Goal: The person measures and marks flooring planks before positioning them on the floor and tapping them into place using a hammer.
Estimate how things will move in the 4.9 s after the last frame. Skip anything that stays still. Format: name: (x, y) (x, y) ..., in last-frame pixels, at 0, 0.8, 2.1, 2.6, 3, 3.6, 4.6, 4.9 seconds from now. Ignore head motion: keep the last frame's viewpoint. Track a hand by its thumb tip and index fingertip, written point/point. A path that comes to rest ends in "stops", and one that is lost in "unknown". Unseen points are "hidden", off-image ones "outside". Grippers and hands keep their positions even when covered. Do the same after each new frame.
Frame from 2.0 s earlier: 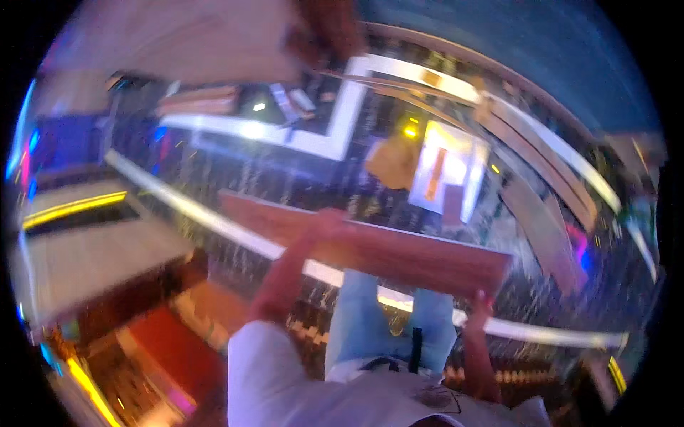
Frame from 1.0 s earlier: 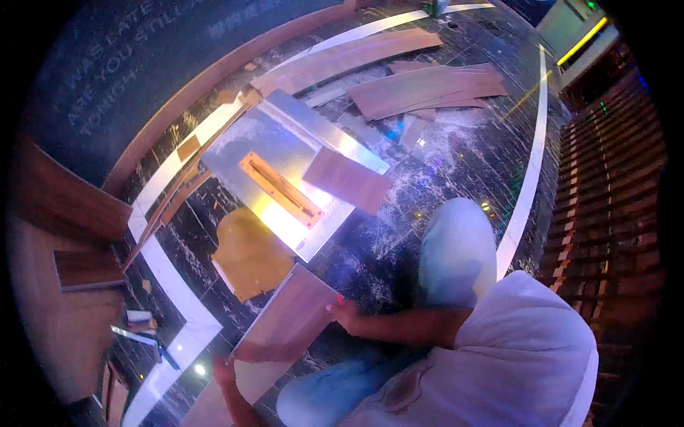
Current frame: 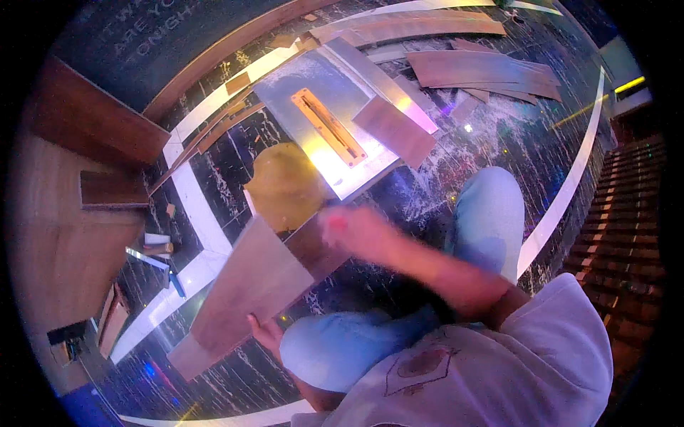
shorter wood-grain flooring plank: (246, 290) (189, 201) (199, 158) (200, 155) (203, 153) (205, 156) (211, 168) (216, 171)
red pencil: (337, 224) hidden (249, 113) (250, 110) (252, 111) (253, 116) (260, 127) (262, 133)
left hand: (247, 318)/(252, 302) (190, 253)/(179, 239) (221, 160)/(213, 154) (220, 161)/(212, 155) (221, 161)/(213, 155) (224, 165)/(214, 157) (227, 177)/(220, 169) (228, 184)/(224, 175)
right hand: (333, 233)/(330, 230) (306, 47)/(310, 44) (253, 134)/(245, 115) (253, 133)/(246, 113) (255, 134)/(248, 113) (257, 137)/(250, 117) (263, 150)/(257, 128) (266, 155)/(259, 133)

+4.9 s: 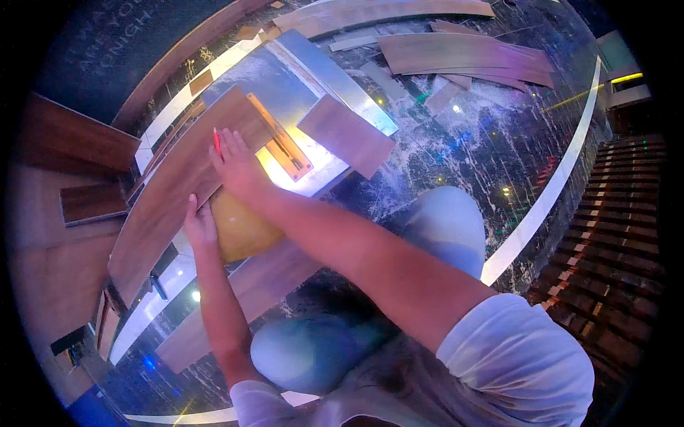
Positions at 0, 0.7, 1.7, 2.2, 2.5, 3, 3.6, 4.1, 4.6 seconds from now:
shorter wood-grain flooring plank: (176, 187) (186, 200) (197, 215) (199, 220) (196, 228) (190, 271) (227, 354) (250, 369) (258, 373)
red pencil: (217, 143) (224, 153) (235, 171) (240, 176) (242, 179) (306, 192) (374, 150) hidden hidden
small rectangular plank offcut: (346, 136) (346, 136) (346, 136) (346, 136) (346, 136) (346, 136) (334, 123) (342, 127) (425, 131)
left hand: (191, 196)/(188, 186) (198, 207)/(197, 195) (210, 226)/(206, 214) (213, 231)/(210, 220) (220, 232)/(212, 220) (214, 285)/(207, 277) (248, 370)/(240, 363) (263, 377)/(257, 372) (272, 381)/(275, 378)
right hand: (222, 167)/(214, 144) (229, 180)/(221, 154) (243, 199)/(234, 174) (248, 203)/(237, 178) (251, 207)/(240, 181) (293, 192)/(294, 177) (366, 148)/(375, 142) (360, 108)/(373, 108) (436, 132)/(435, 138)

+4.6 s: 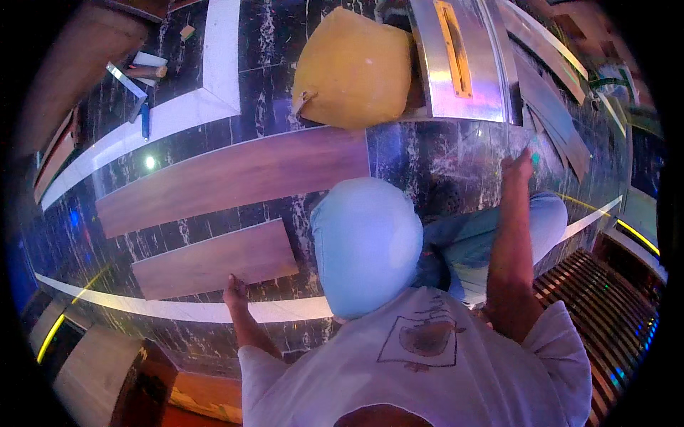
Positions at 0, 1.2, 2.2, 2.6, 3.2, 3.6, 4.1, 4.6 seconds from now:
long wood-grain flooring plank: (230, 178) (227, 176) (238, 43) (250, 4) (239, 3) (251, 5) (237, 12) (239, 17)
red pencil: hidden (380, 156) outside outside outside outside outside outside
small rectangular plank offcut: (520, 142) (503, 145) stops
left hand: (230, 277)/(232, 274) (219, 206)/(213, 199) (165, 105)/(167, 94) (194, 39)/(193, 31) (188, 36)/(186, 28) (196, 35)/(193, 27) (185, 40)/(182, 33) (188, 49)/(189, 40)
right hand: (525, 148)/(518, 151) (361, 152)/(369, 158) (345, 31)/(347, 4) (374, 2)/outside outside (382, 2)/outside (377, 3)/outside (382, 12)/outside

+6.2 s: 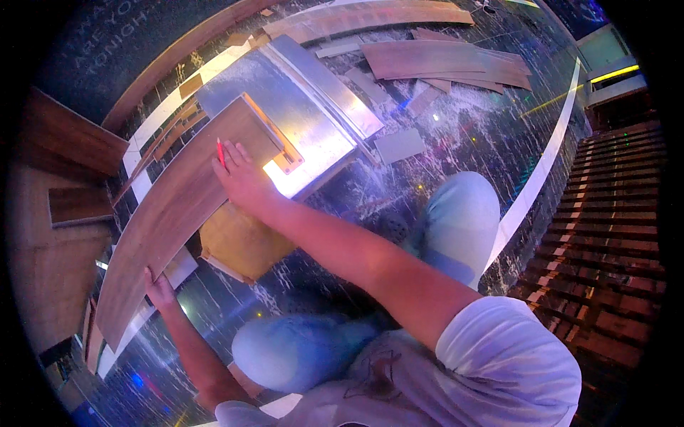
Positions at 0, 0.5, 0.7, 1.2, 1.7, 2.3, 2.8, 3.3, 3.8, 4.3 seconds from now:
long wood-grain flooring plank: (166, 213) (181, 221) (184, 224) (191, 246) (184, 306) (129, 288) (152, 233) (208, 197) (278, 213) (615, 209)
shorter wood-grain flooring plank: (244, 379) (244, 379) (244, 379) (244, 379) (244, 379) (244, 379) (244, 379) (246, 360) (244, 378) outside
red pencil: (221, 155) (238, 163) (234, 167) (248, 178) (202, 180) (133, 184) (204, 171) (285, 162) (356, 159) (590, 108)
left hand: (146, 269)/(145, 260) (156, 278)/(154, 267) (158, 283)/(156, 272) (161, 307)/(159, 299) (164, 355)/(159, 345) (255, 254)/(234, 229) (274, 352)/(277, 366) (276, 343)/(290, 354) (255, 363)/(256, 357) (153, 281)/(174, 275)
right hand: (230, 182)/(220, 157) (241, 192)/(230, 167) (244, 195)/(232, 171) (243, 176)/(240, 159) (260, 49)/(272, 50) (127, 212)/(144, 192) (262, 186)/(278, 160) (338, 153)/(348, 124) (340, 173)/(361, 159) (595, 95)/(587, 138)

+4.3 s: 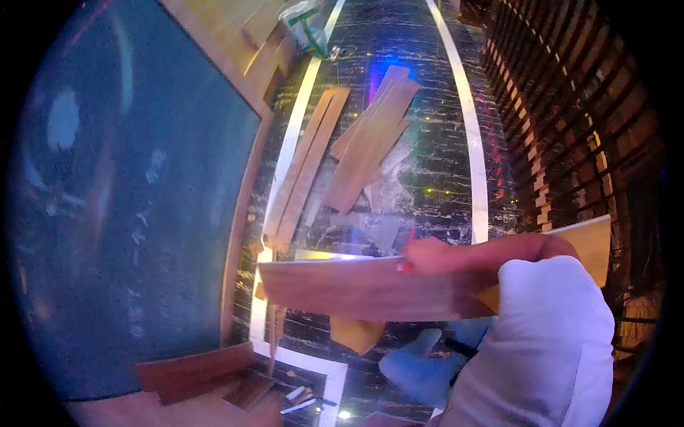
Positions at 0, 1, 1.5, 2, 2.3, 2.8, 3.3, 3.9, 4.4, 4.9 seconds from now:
long wood-grain flooring plank: (427, 286) (512, 114) (506, 64) (495, 40) (494, 30) (470, 15) (464, 15) (469, 11) (473, 2) (495, 15)
shorter wood-grain flooring plank: (385, 422) (460, 106) (466, 45) (467, 29) (468, 16) (466, 14) (465, 17) (471, 15) (477, 9) (498, 20)
red pencil: (408, 258) (514, 96) (497, 52) (484, 27) (486, 21) (482, 16) hidden hidden (477, 1) (492, 9)
left hand: (340, 373)/(344, 367) (450, 121)/(449, 134) (463, 55)/(456, 62) (468, 42)/(468, 48) (475, 32)/(475, 43) outside outside outside outside unknown
right hand: (401, 268)/(416, 261) (509, 89)/(515, 101) (493, 42)/(502, 55) (477, 26)/(480, 30) (481, 22)/(483, 24) (469, 13)/(474, 17) (459, 11)/(463, 16) (459, 2)/(462, 5) outside (486, 5)/(487, 7)

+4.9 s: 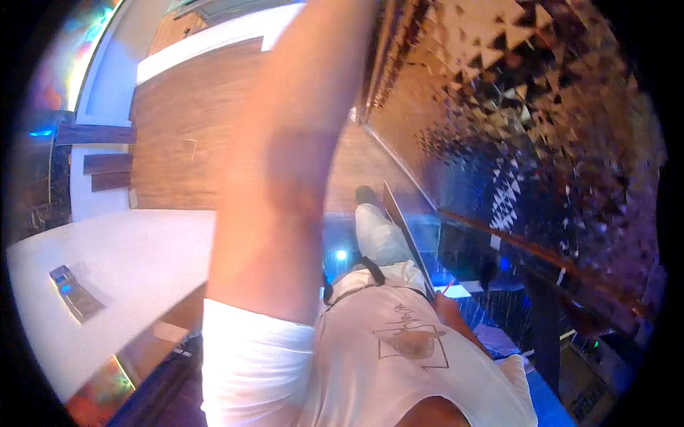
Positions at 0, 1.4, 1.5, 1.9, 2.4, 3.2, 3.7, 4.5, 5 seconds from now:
long wood-grain flooring plank: (419, 262) (323, 65) (313, 51) (301, 44) (287, 35) (255, 1) outside (408, 19) (393, 28)
shorter wood-grain flooring plank: (404, 235) (311, 48) (299, 38) (290, 33) (280, 28) outside outside (371, 19) (397, 44)
red pencil: (445, 291) (343, 70) (326, 53) (310, 50) (290, 48) (271, 1) outside hidden hidden
right hand: (433, 303)/(437, 301) (330, 78)/(341, 78) (311, 60)/(321, 59) (292, 18)/(306, 13) (271, 58)/(281, 58) (251, 14)/(259, 10) outside (392, 29)/(390, 36) (422, 62)/(420, 66)

